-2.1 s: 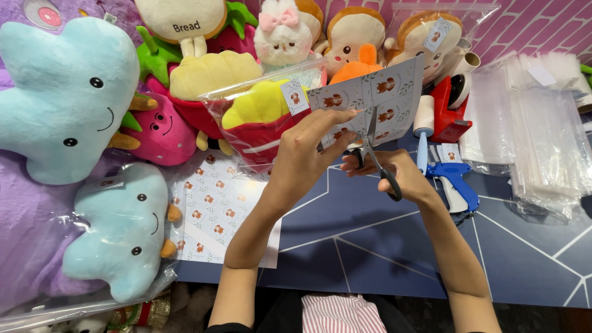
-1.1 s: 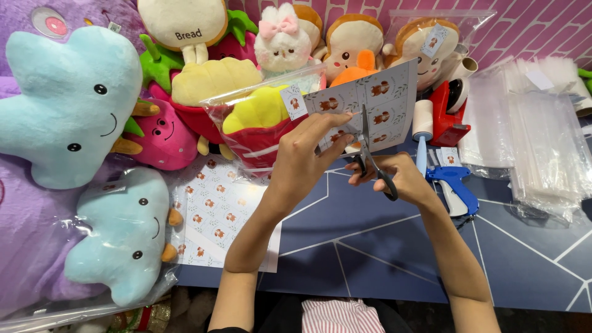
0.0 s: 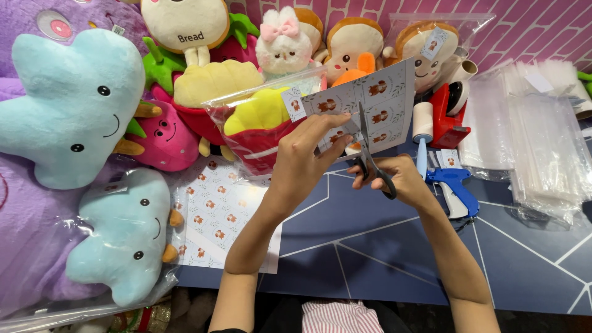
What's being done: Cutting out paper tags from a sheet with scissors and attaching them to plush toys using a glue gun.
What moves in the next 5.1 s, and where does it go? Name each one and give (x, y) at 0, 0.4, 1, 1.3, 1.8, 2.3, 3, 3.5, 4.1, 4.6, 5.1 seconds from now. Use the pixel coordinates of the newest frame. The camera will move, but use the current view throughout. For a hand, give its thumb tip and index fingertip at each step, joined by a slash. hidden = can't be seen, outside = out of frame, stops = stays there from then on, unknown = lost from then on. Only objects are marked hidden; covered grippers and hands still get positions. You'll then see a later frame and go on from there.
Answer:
black-handled scissors: (367, 156) (366, 157) (366, 155) (366, 154) (365, 154) (365, 155) (368, 155) (375, 168) (370, 173) stops
printed sheet of paper tags: (375, 103) (374, 103) (373, 101) (372, 101) (372, 100) (371, 101) (373, 102) (383, 122) (378, 131) stops
left hand: (348, 141)/(352, 115) (347, 139)/(351, 115) (348, 139)/(350, 114) (349, 138)/(351, 114) (348, 139)/(351, 115) (349, 139)/(350, 115) (355, 134)/(354, 112) (363, 146)/(362, 129) (359, 153)/(359, 137) stops
right hand: (369, 188)/(357, 183) (369, 188)/(356, 181) (367, 184)/(355, 176) (366, 184)/(356, 180) (364, 183)/(356, 181) (362, 184)/(356, 182) (359, 177)/(361, 186) (366, 186)/(369, 199) (362, 191)/(362, 202) stops

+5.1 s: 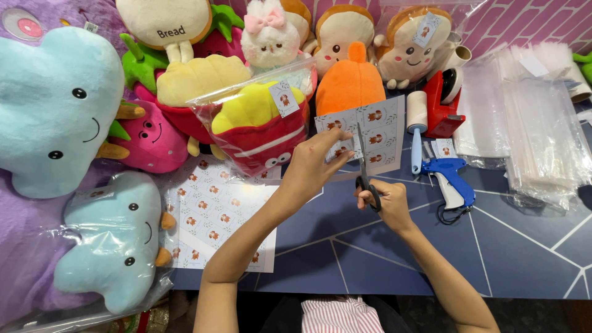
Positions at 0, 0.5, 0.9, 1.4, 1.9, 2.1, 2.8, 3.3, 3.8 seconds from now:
black-handled scissors: (364, 172) (362, 170) (361, 171) (361, 173) (361, 173) (359, 174) (386, 193) (399, 184) (404, 179)
printed sheet of paper tags: (371, 129) (367, 130) (366, 129) (365, 130) (366, 130) (364, 130) (340, 102) (342, 135) (345, 170)
small paper tag with bear print: hidden hidden hidden (338, 149) (321, 137) (319, 142) (299, 124) (308, 154) (313, 178)
left hand: (353, 152)/(351, 135) (350, 150)/(348, 136) (350, 151)/(346, 135) (348, 153)/(344, 136) (332, 142)/(327, 124) (329, 147)/(327, 130) (309, 126)/(303, 107) (316, 158)/(311, 141) (319, 180)/(320, 167)
right hand: (354, 190)/(358, 204) (351, 187)/(356, 203) (351, 186)/(356, 202) (350, 188)/(357, 204) (350, 188)/(357, 200) (350, 191)/(354, 198) (384, 205)/(382, 203) (403, 197)/(416, 200) (411, 188)/(420, 187)

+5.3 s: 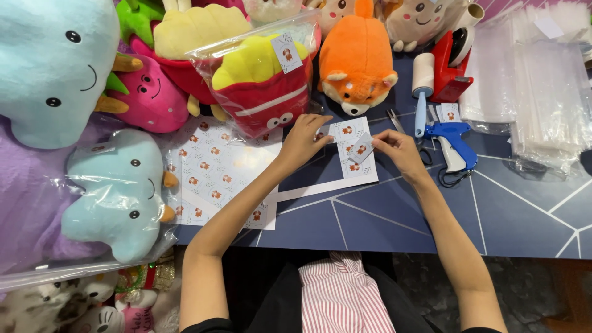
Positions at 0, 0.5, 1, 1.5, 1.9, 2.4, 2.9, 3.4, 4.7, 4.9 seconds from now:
printed sheet of paper tags: (350, 139) (331, 137) (254, 159) (209, 155) (220, 155) stops
small paper tag with bear print: (361, 149) (367, 141) (354, 150) (349, 154) (338, 151) (343, 141) (345, 133) (350, 136) (346, 129) (345, 129)
blue tagging gun: (455, 141) (455, 141) (455, 141) (455, 141) (455, 141) (455, 141) (455, 141) (455, 141) (500, 112) (460, 123)
left hand: (331, 138)/(331, 118) (306, 143)/(304, 137) (225, 188)/(217, 186) (195, 197)/(185, 189) (254, 165)/(248, 158) (348, 131)/(345, 131) (349, 126)/(347, 122) (350, 128)/(349, 125) (343, 121)/(343, 121) (345, 123)/(344, 120)
right hand: (372, 141)/(371, 140) (379, 134)/(377, 135) (366, 143)/(364, 143) (360, 147)/(359, 146) (351, 145)/(351, 143) (351, 134)/(350, 132) (355, 130)/(353, 127) (360, 124)/(355, 127) (499, 116)/(493, 108) (456, 124)/(445, 116)

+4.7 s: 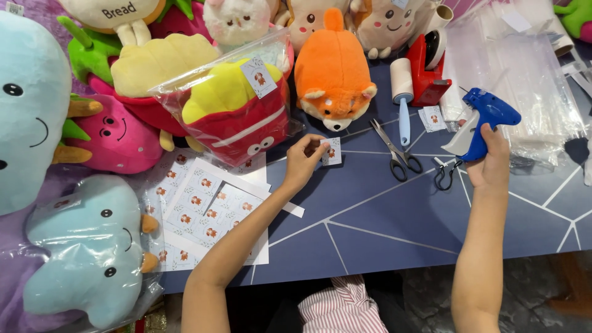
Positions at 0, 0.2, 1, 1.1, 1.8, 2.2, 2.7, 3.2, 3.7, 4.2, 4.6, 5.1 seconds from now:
small paper tag with bear print: (331, 152) (330, 151) (329, 144) (327, 144) (340, 120) (339, 91) (342, 91) (341, 92) (341, 93) (342, 91) (342, 90) (339, 85)
blue tagging gun: (485, 118) (446, 132) (353, 165) (352, 169) (371, 159) (362, 142) (364, 141) (362, 144) (362, 145) (368, 144) (369, 143) (371, 139)
left hand: (327, 144)/(327, 144) (329, 145)/(328, 141) (324, 141)/(323, 137) (323, 139)/(322, 137) (335, 113)/(332, 108) (336, 88)/(331, 83) (338, 90)/(334, 82) (336, 90)/(333, 83) (336, 92)/(332, 85) (333, 92)/(333, 90) (328, 87)/(333, 87) (324, 82)/(333, 89)
right hand: (484, 123)/(477, 114) (442, 134)/(430, 126) (341, 159)/(344, 150) (338, 164)/(344, 156) (347, 147)/(352, 144) (337, 124)/(338, 117) (341, 124)/(342, 118) (338, 127)/(339, 122) (339, 127)/(338, 119) (337, 126)/(338, 121) (340, 127)/(343, 116) (336, 125)/(333, 126)

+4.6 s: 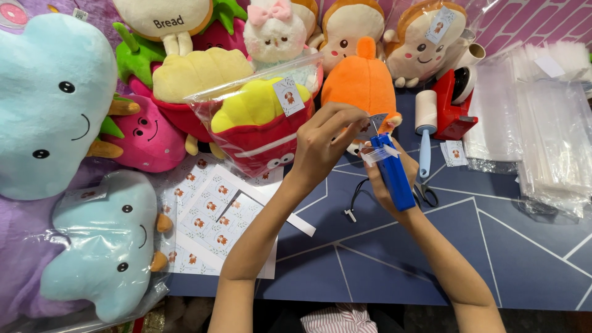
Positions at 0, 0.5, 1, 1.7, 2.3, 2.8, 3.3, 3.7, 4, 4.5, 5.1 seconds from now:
small paper tag with bear print: (376, 121) (374, 116) (368, 113) (377, 121) (374, 116) (407, 138) (404, 146) (407, 146) (407, 145) (409, 145) (399, 141)
blue tagging gun: (392, 172) (395, 169) (391, 165) (400, 158) (395, 154) (431, 167) (422, 175) (424, 176) (426, 174) (428, 174) (405, 170)
orange plush dog: (360, 89) (360, 89) (360, 89) (360, 89) (360, 89) (360, 89) (369, 100) (370, 104) (370, 105) (363, 99) (363, 96)
left hand: (363, 116)/(368, 117) (359, 111)/(367, 118) (350, 113)/(359, 120) (367, 122)/(379, 120) (364, 119)/(364, 111) (372, 125)/(372, 117) (348, 127)/(354, 110) (345, 116)/(339, 112) (347, 118)/(348, 111) (388, 124)/(386, 118) (384, 120)/(378, 120)
right hand: (367, 154)/(371, 143) (363, 151)/(360, 152) (364, 154)/(354, 157) (361, 149)/(355, 154) (364, 145)/(355, 154) (407, 154)/(402, 158) (403, 164)/(399, 167) (405, 164)/(401, 168) (407, 163)/(403, 165) (409, 162)/(405, 165) (392, 155)/(401, 158)

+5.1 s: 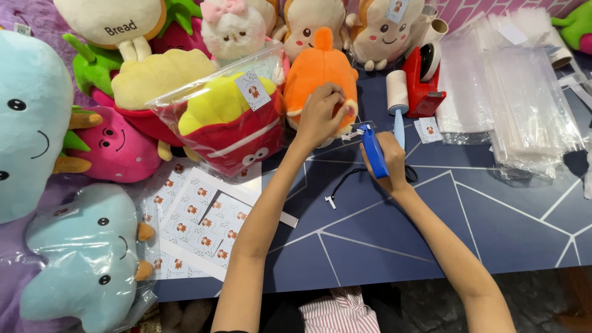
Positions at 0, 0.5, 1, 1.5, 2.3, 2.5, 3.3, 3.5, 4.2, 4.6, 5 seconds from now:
blue tagging gun: (374, 153) (368, 145) (368, 148) (369, 146) (377, 144) (376, 144) (368, 146) (366, 147) stops
left hand: (348, 105)/(343, 106) (346, 100)/(342, 108) (347, 107)/(344, 105) (346, 101)/(345, 105) (342, 119)/(348, 103) (341, 118)/(349, 111) (345, 114)/(348, 107) (347, 112)/(348, 101) (348, 105)/(345, 105) stops
right hand: (359, 139)/(368, 141) (357, 134)/(360, 138) (354, 135)/(359, 138) (356, 135)/(360, 137) (359, 132)/(360, 139) (360, 132)/(360, 139) (356, 137)/(359, 141) (355, 135)/(359, 140) stops

